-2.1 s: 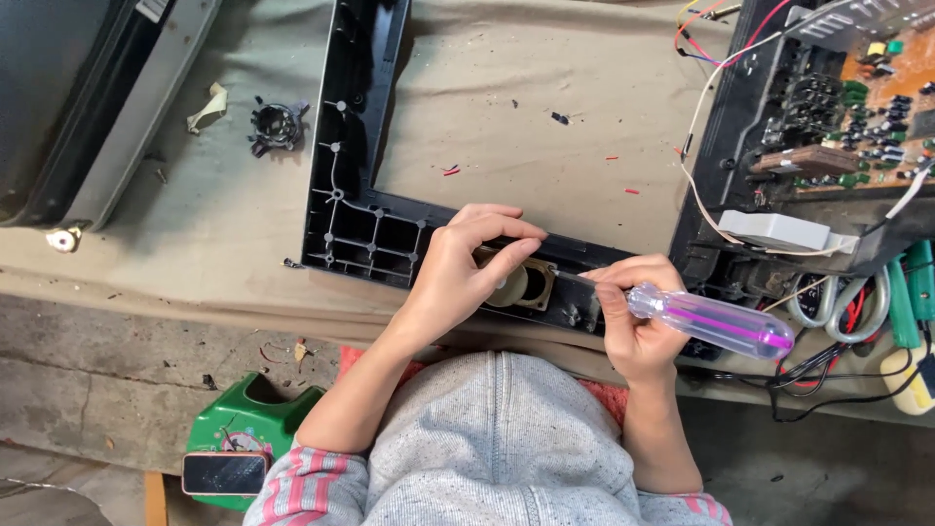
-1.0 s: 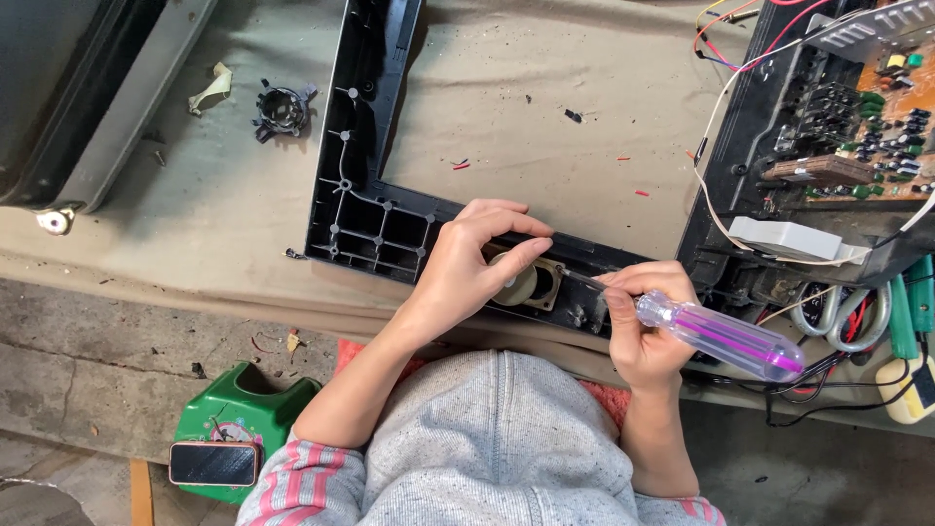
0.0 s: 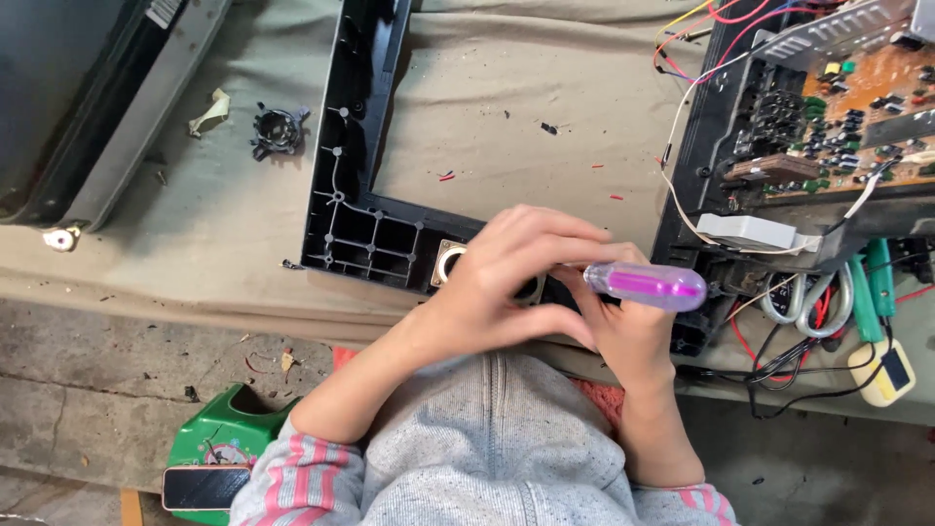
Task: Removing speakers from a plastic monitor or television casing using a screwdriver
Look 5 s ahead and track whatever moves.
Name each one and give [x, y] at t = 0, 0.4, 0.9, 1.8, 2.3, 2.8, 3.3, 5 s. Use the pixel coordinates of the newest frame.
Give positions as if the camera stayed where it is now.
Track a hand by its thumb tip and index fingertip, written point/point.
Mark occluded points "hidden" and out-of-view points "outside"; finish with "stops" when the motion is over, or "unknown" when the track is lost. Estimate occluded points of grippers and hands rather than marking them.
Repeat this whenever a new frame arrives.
purple-handled screwdriver: [625, 282] [607, 269] [602, 269] [638, 243] [634, 244] [631, 238] [615, 241] [634, 254]
left hand: [600, 338]/[612, 248] [617, 309]/[647, 236] [626, 319]/[667, 257] [648, 300]/[671, 215] [645, 295]/[669, 219] [635, 283]/[661, 213] [633, 300]/[663, 203] [613, 283]/[658, 223]
right hand: [559, 263]/[592, 269] [583, 285]/[586, 277] [573, 284]/[579, 257] [560, 286]/[563, 270] [575, 300]/[580, 285] [572, 307]/[577, 292] [573, 305]/[579, 290] [577, 272]/[589, 247]

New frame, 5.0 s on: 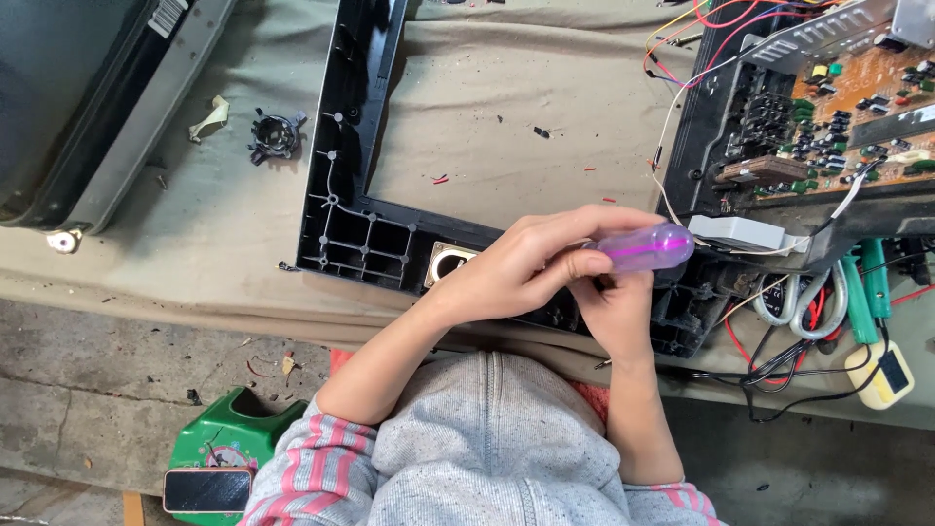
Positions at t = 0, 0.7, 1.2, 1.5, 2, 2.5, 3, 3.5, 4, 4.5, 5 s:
purple-handled screwdriver: [625, 253] [603, 248] [606, 258] [604, 256] [597, 256] [588, 245] [598, 250] [573, 244] [580, 242] [598, 253] [596, 264]
left hand: [604, 279]/[645, 221] [601, 281]/[628, 222] [599, 288]/[631, 235] [608, 294]/[630, 225] [600, 296]/[630, 223] [603, 288]/[622, 226] [608, 283]/[629, 217] [605, 293]/[627, 212] [587, 284]/[623, 213] [587, 272]/[620, 235] [590, 268]/[619, 240]
right hand: [573, 273]/[583, 248] [552, 264]/[564, 267] [557, 270]/[559, 268] [559, 262]/[563, 256] [556, 269]/[574, 252] [557, 259]/[563, 265] [555, 256]/[566, 249] [547, 253]/[560, 269] [551, 273]/[562, 257] [546, 274]/[563, 241] [546, 281]/[560, 257]

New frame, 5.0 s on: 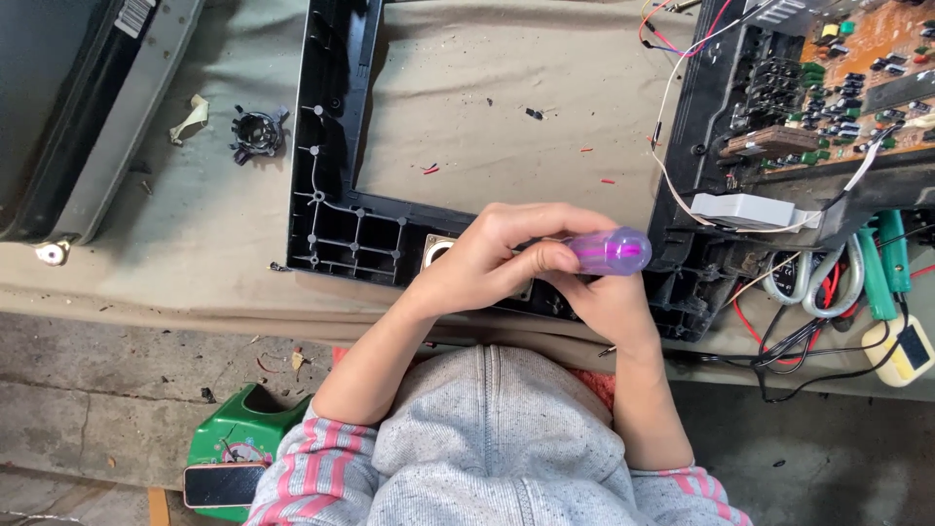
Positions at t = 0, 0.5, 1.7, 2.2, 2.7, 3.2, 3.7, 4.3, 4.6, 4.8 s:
purple-handled screwdriver: [592, 254] [589, 248] [662, 342] [659, 335] [655, 338] [701, 302] [676, 322] [664, 335] [707, 353] [712, 369]
left hand: [580, 262]/[611, 230] [575, 248]/[617, 205] [231, 199]/[221, 178] [152, 211]/[131, 194] [162, 173]/[163, 167] [536, 298]/[541, 298] [544, 269]/[539, 280] [543, 276]/[537, 281] [558, 298]/[555, 297] [558, 308]/[562, 303]
right hand: [544, 272]/[557, 246] [536, 262]/[548, 234] [588, 284]/[584, 276] [595, 278]/[590, 272] [596, 279]/[591, 275] [623, 299]/[605, 302] [591, 304]/[581, 302] [578, 307]/[574, 303] [621, 330]/[604, 321] [630, 340]/[611, 329]

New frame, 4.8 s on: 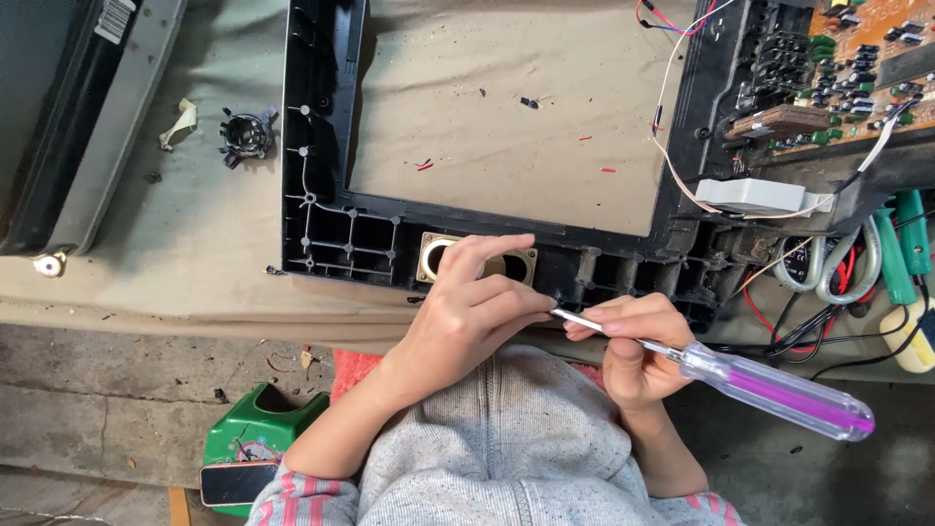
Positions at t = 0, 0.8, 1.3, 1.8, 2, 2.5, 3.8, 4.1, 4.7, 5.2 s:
purple-handled screwdriver: [711, 368] [704, 391] [699, 400] [696, 400] [691, 396] [687, 377] [636, 323] [574, 288] [559, 298] [568, 294]
left hand: [550, 307]/[554, 302] [524, 320]/[529, 285] [519, 322]/[528, 283] [524, 323]/[527, 289] [518, 321]/[525, 279] [529, 314]/[524, 282] [519, 290]/[532, 249] [560, 350]/[555, 260] [566, 350]/[583, 264] [566, 340]/[580, 260]
right hand: [625, 339]/[607, 327] [626, 374]/[612, 359] [618, 381]/[607, 364] [612, 380]/[602, 364] [601, 381]/[593, 364] [588, 351]/[594, 339] [542, 298]/[556, 300] [528, 305]/[540, 285] [540, 309]/[547, 291] [533, 299]/[550, 278]

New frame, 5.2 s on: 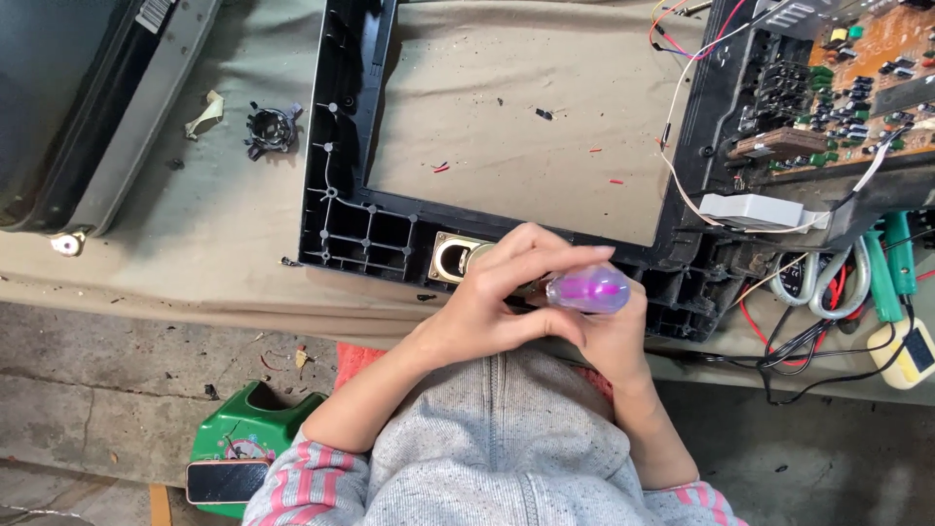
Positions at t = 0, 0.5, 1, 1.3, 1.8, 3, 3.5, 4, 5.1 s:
purple-handled screwdriver: [580, 291] [582, 299] [579, 292] [584, 291] [584, 288] [577, 267] [579, 269] [574, 301] [580, 282]
left hand: [582, 329]/[598, 254] [577, 334]/[591, 256] [572, 311]/[593, 243] [573, 325]/[585, 219] [570, 318]/[583, 218] [561, 286]/[580, 208] [564, 296]/[585, 210] [565, 323]/[589, 222] [557, 289]/[584, 251]
right hand: [543, 297]/[560, 278] [533, 294]/[550, 281] [538, 304]/[551, 284] [525, 293]/[543, 278] [531, 295]/[543, 265] [535, 292]/[545, 277] [536, 294]/[546, 277] [526, 293]/[552, 283] [530, 292]/[543, 291]

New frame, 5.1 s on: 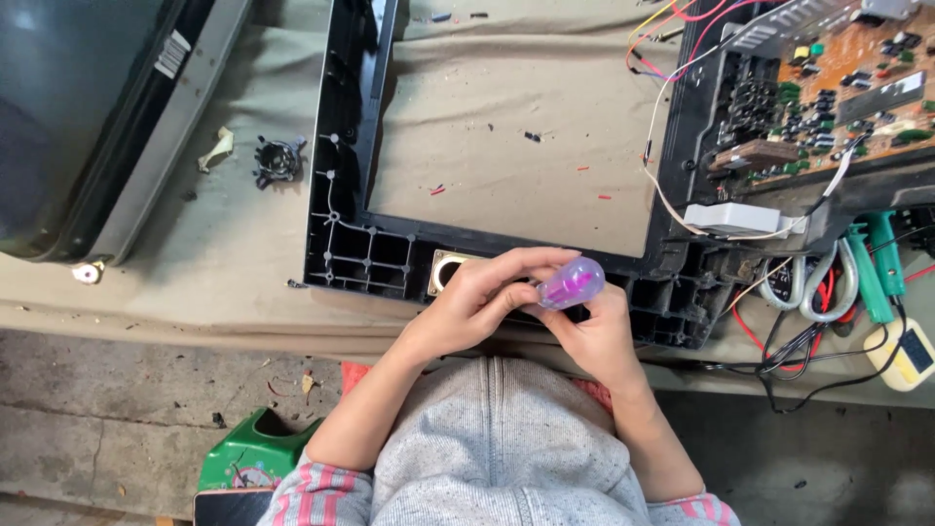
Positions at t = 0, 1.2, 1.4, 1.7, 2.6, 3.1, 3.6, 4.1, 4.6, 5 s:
purple-handled screwdriver: [564, 288] [699, 277] [677, 276] [623, 289] [548, 288] [573, 295] [580, 291] [597, 273] [575, 264] [572, 278]
left hand: [540, 294]/[564, 258] [509, 310]/[512, 242] [509, 306]/[508, 238] [501, 303]/[501, 225] [522, 357]/[534, 260] [558, 328]/[590, 290] [584, 315]/[600, 249] [610, 329]/[639, 268] [592, 322]/[618, 251] [584, 341]/[626, 248]
right hand: [519, 301]/[531, 299] [622, 282]/[612, 289] [597, 286]/[588, 292] [561, 294]/[557, 301] [519, 290]/[527, 298] [536, 300]/[543, 301] [524, 299]/[544, 271] [554, 301]/[557, 291] [532, 286]/[539, 286] [536, 301]/[540, 285]

